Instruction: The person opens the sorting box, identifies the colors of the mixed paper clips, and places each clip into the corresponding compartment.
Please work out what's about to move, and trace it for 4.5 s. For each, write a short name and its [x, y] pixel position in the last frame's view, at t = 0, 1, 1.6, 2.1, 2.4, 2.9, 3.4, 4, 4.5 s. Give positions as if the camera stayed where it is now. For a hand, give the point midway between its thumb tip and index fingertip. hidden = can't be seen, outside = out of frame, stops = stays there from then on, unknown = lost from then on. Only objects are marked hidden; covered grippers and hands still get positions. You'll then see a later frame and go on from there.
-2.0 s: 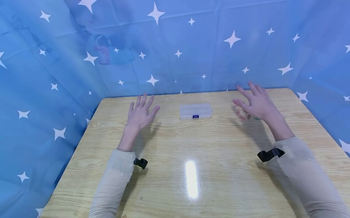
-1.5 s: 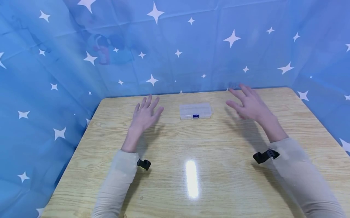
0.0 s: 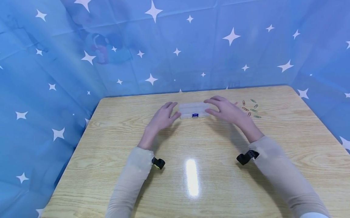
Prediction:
right hand: [209, 106] [203, 114] [202, 114] [202, 115] [203, 115] [204, 110] [209, 109] [211, 107] [211, 102]

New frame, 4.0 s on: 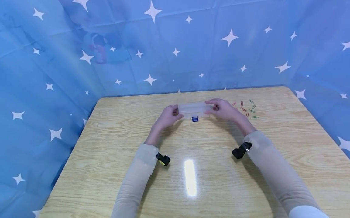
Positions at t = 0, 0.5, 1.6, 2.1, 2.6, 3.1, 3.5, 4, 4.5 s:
right hand: [209, 107] [210, 103] [211, 98] [212, 100] [213, 99] [219, 97] [222, 99] [229, 100] [239, 106]

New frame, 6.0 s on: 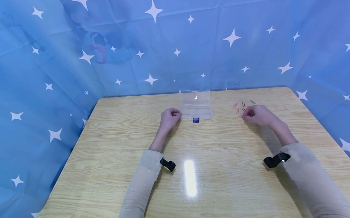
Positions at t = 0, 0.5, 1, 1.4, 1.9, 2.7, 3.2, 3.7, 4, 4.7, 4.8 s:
pink paper clip: [241, 116] [236, 114] [229, 111] [221, 109] [209, 111] [207, 114] stops
right hand: [248, 117] [243, 113] [235, 110] [227, 109] [215, 111] [213, 110] [221, 106] [231, 106] [237, 106] [243, 109] [243, 110]

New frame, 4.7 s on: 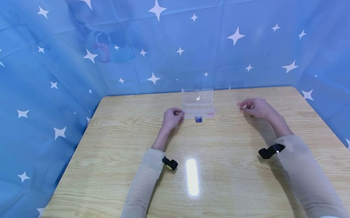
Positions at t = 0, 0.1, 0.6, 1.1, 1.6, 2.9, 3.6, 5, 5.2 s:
pink paper clip: [241, 111] [241, 111] [239, 111] [239, 111] [231, 107] [211, 112] stops
right hand: [246, 109] [246, 109] [247, 112] [247, 111] [239, 107] [217, 112] [223, 107] [243, 103] [244, 104]

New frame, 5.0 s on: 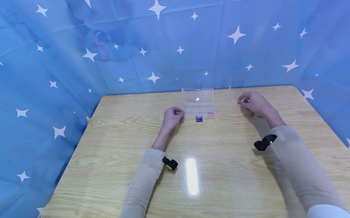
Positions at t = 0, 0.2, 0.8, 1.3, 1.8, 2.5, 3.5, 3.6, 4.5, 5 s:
pink paper clip: [239, 103] [239, 103] [239, 105] [238, 106] [235, 105] [222, 106] [211, 116] stops
right hand: [244, 102] [244, 103] [245, 107] [245, 107] [241, 105] [228, 107] [216, 112] [217, 111] [234, 105] [247, 106]

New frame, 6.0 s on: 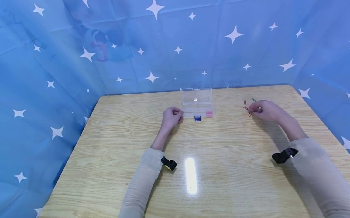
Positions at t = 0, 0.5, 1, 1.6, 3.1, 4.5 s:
red paper clip: [250, 114] [249, 113] [245, 112] [233, 107] [201, 109] [201, 114]
right hand: [255, 112] [256, 114] [251, 112] [239, 108] [208, 109] [214, 106]

